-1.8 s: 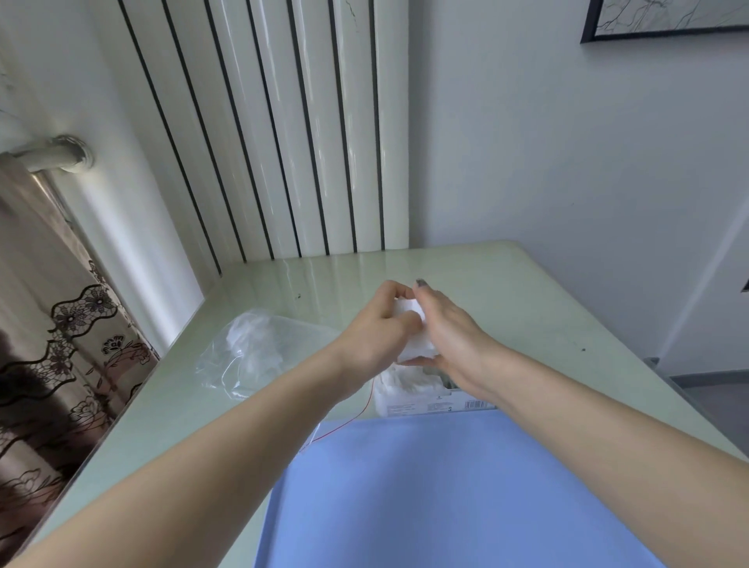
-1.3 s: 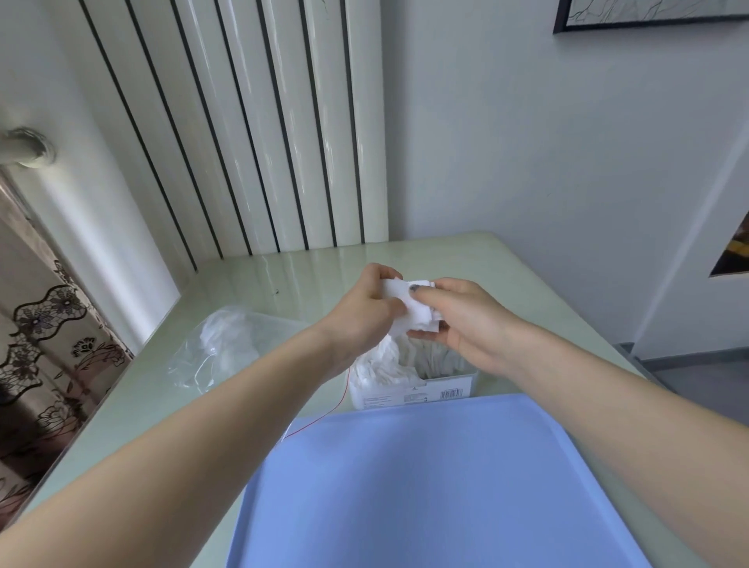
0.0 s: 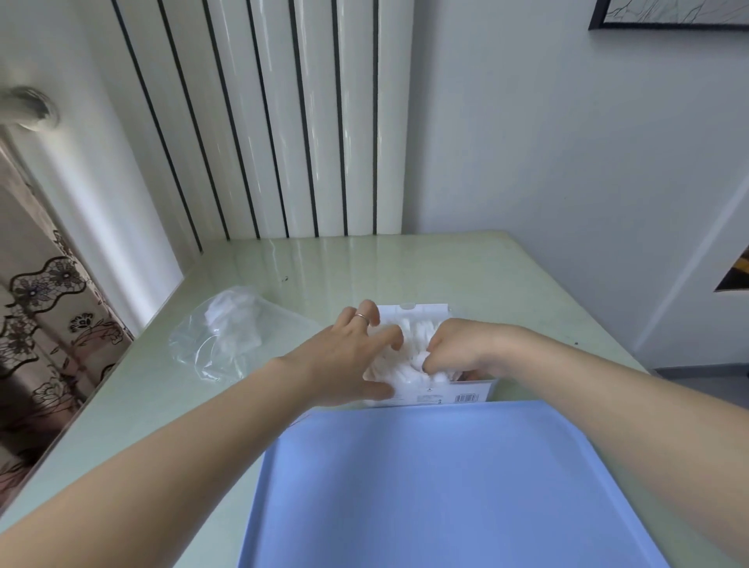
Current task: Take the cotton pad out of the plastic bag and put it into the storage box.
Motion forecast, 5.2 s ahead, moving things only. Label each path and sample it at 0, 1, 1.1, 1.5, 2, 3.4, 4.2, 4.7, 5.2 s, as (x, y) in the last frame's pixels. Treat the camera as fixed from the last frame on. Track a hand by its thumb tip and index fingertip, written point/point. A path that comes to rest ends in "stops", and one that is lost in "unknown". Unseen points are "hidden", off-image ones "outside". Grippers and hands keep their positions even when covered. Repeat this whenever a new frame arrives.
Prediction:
clear plastic zip bag: (246, 342) (246, 342) (246, 342) (246, 342) (259, 357) (265, 348) stops
stack of white cotton pads: hidden hidden hidden hidden hidden (357, 347) (445, 326) (469, 348) (433, 354)
left hand: (393, 388)/(398, 345) (360, 336)/(344, 322) (310, 296)/(304, 298) (231, 335)/(228, 323) (210, 330)/(202, 305) (296, 288)/(297, 268) (453, 349)/(423, 318) (432, 389)/(450, 356) (419, 383)/(442, 368)
right hand: (434, 369)/(439, 365) (420, 328)/(424, 339) (390, 330)/(386, 335) (295, 427)/(272, 432) (300, 392)/(242, 333) (358, 348)/(361, 345) (423, 331)/(423, 327) (472, 341)/(474, 339) (440, 372)/(450, 360)

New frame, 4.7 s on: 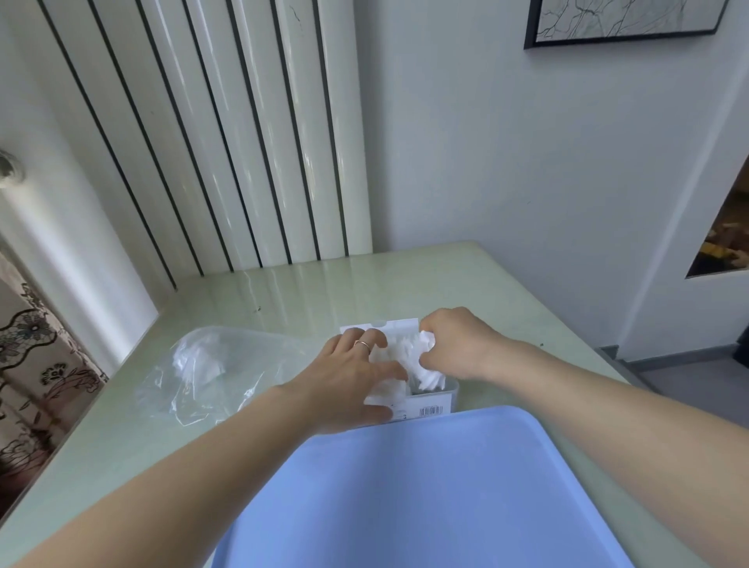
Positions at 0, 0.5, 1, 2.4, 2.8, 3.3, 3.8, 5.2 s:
clear plastic zip bag: (228, 375) (228, 375) (228, 375) (211, 397) (216, 393) (230, 387) (239, 390) (203, 404)
stack of white cotton pads: (428, 361) (396, 370) (407, 383) hidden hidden hidden hidden hidden
stack of white cotton pads: hidden hidden hidden hidden hidden (191, 357) (198, 374) (234, 425)
left hand: (395, 406)/(411, 370) (381, 401)/(404, 384) (367, 405)/(340, 361) (150, 376)/(141, 350) (168, 370)/(161, 353) (178, 378)/(170, 348) (138, 374)/(153, 366) (191, 403)/(205, 381)
right hand: (432, 353)/(432, 351) (405, 387)/(412, 374) (405, 384)/(407, 375) (254, 419)/(200, 387) (202, 372)/(193, 326) (196, 374)/(189, 347) (195, 389)/(202, 360) (235, 411)/(242, 414)

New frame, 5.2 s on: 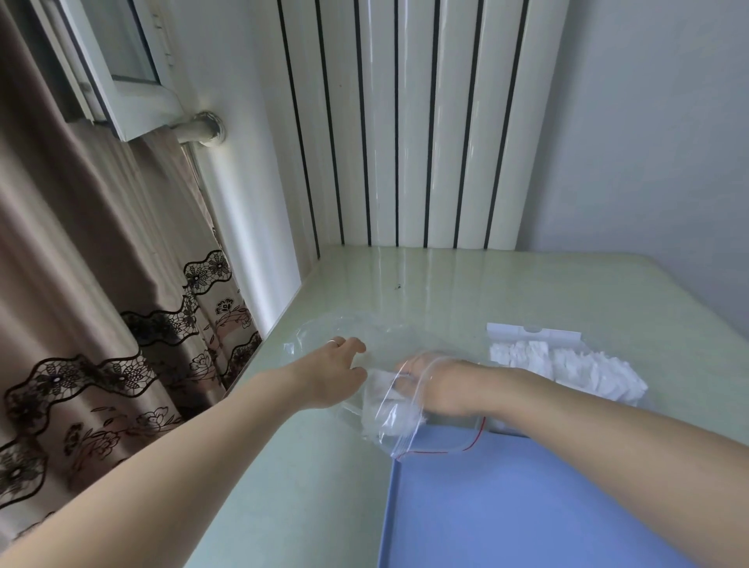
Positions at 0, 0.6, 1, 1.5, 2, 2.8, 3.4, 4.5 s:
clear plastic zip bag: (374, 369) (368, 369) (347, 358) (368, 355) stops
stack of white cotton pads: (394, 396) (401, 392) (435, 365) (541, 331) (592, 346) (626, 381) (582, 384) hidden
left hand: (357, 364)/(364, 346) (387, 413)/(381, 358) (369, 388)/(356, 352) (496, 312)/(493, 282) (590, 326)/(571, 323) (586, 423)/(604, 399) (567, 418)/(584, 398) (431, 294)/(427, 265)
right hand: (400, 383)/(399, 387) (411, 395)/(409, 401) (448, 368)/(447, 365) (555, 333)/(542, 334) (612, 325)/(581, 339) (636, 369)/(633, 356) (591, 406)/(596, 396) (534, 364)/(504, 370)

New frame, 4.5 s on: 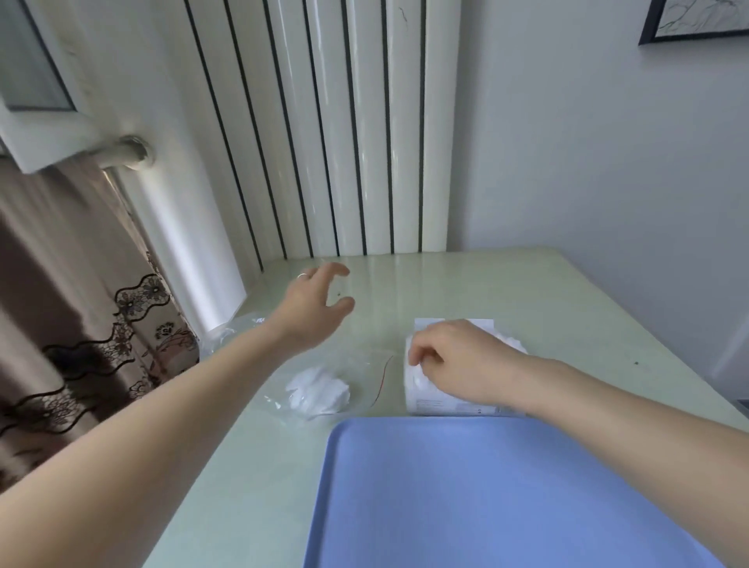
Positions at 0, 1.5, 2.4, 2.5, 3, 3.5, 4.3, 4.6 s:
clear plastic zip bag: (293, 372) (293, 372) (293, 372) (293, 372) (293, 372) (293, 372) (293, 372) (270, 364)
stack of white cotton pads: (317, 391) (468, 318) (495, 356) (490, 357) (489, 360) (497, 377) hidden hidden
left hand: (347, 297)/(344, 271) (384, 325)/(389, 292) (485, 392)/(493, 386) (485, 393)/(490, 387) (483, 393)/(488, 384) (482, 395)/(480, 377) (407, 344)/(405, 318) (282, 353)/(275, 334)
right hand: (435, 350)/(413, 359) (468, 321)/(460, 324) (500, 367)/(498, 361) (502, 366)/(498, 367) (495, 372)/(491, 364) (503, 367)/(503, 376) (485, 348)/(491, 359) (380, 398)/(350, 399)

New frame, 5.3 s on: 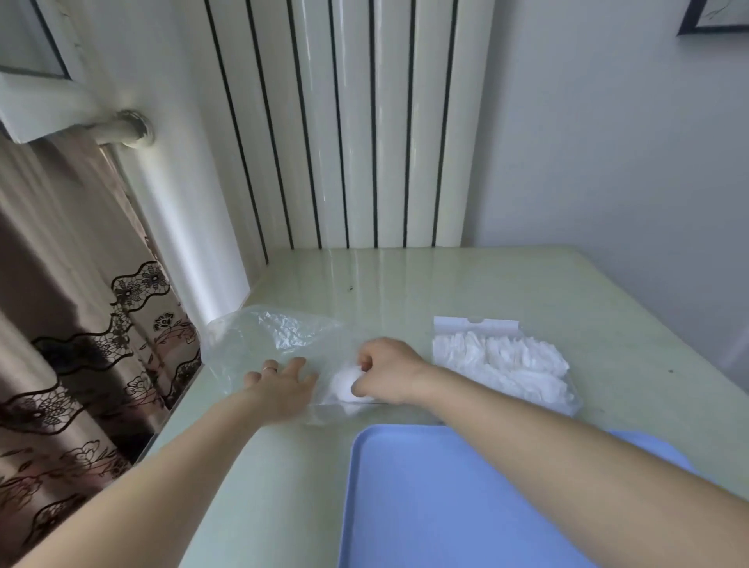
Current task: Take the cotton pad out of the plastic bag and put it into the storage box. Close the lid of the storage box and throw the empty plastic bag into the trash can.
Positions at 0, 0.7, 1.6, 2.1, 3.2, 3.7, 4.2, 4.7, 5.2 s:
storage box lid with white label: (476, 327) (476, 327) (476, 327) (476, 327) (476, 327) (476, 327) (486, 301) (500, 360) (502, 363)
thin stack of white cotton pads: (350, 385) (577, 351) (544, 366) (562, 374) (558, 385) hidden hidden hidden hidden
left hand: (295, 374)/(289, 349) (551, 413)/(556, 378) (550, 408)/(541, 392) (553, 409)/(546, 391) (548, 408)/(543, 389) (458, 310)/(431, 296) (415, 276)/(426, 305) (495, 388)/(473, 341) (485, 398)/(458, 360)
right hand: (366, 385)/(365, 378) (595, 339)/(577, 331) (557, 366)/(542, 363) (582, 366)/(573, 369) (561, 380)/(559, 387) (581, 337)/(566, 349) (574, 303)/(549, 318) (565, 332)/(545, 359) (564, 357)/(560, 371)

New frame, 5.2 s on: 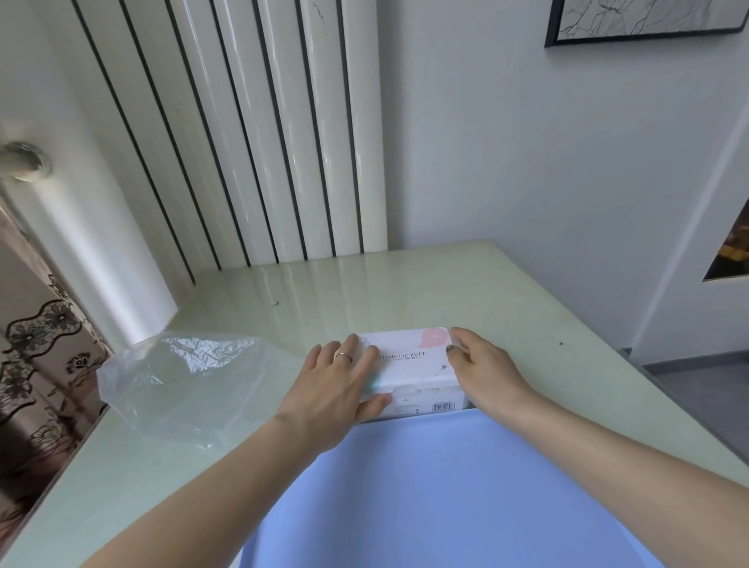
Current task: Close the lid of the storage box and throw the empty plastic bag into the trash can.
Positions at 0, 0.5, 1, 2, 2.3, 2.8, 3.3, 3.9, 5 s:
clear plastic zip bag: (193, 384) (193, 384) (193, 384) (193, 384) (193, 384) (193, 384) (279, 344) outside outside
storage box lid with white label: (404, 357) (403, 359) (401, 362) (394, 359) (394, 358) (386, 366) (386, 366) (386, 366) hidden
left hand: (386, 393)/(366, 360) (385, 391)/(385, 354) (365, 399)/(385, 352) (367, 395)/(357, 347) (366, 395)/(359, 343) (309, 412)/(297, 320) (229, 296)/(259, 276) outside outside
right hand: (454, 344)/(454, 357) (454, 352)/(442, 336) (451, 337)/(444, 317) (422, 353)/(420, 334) (429, 353)/(421, 335) (398, 327)/(401, 318) (343, 273)/(342, 250) outside outside

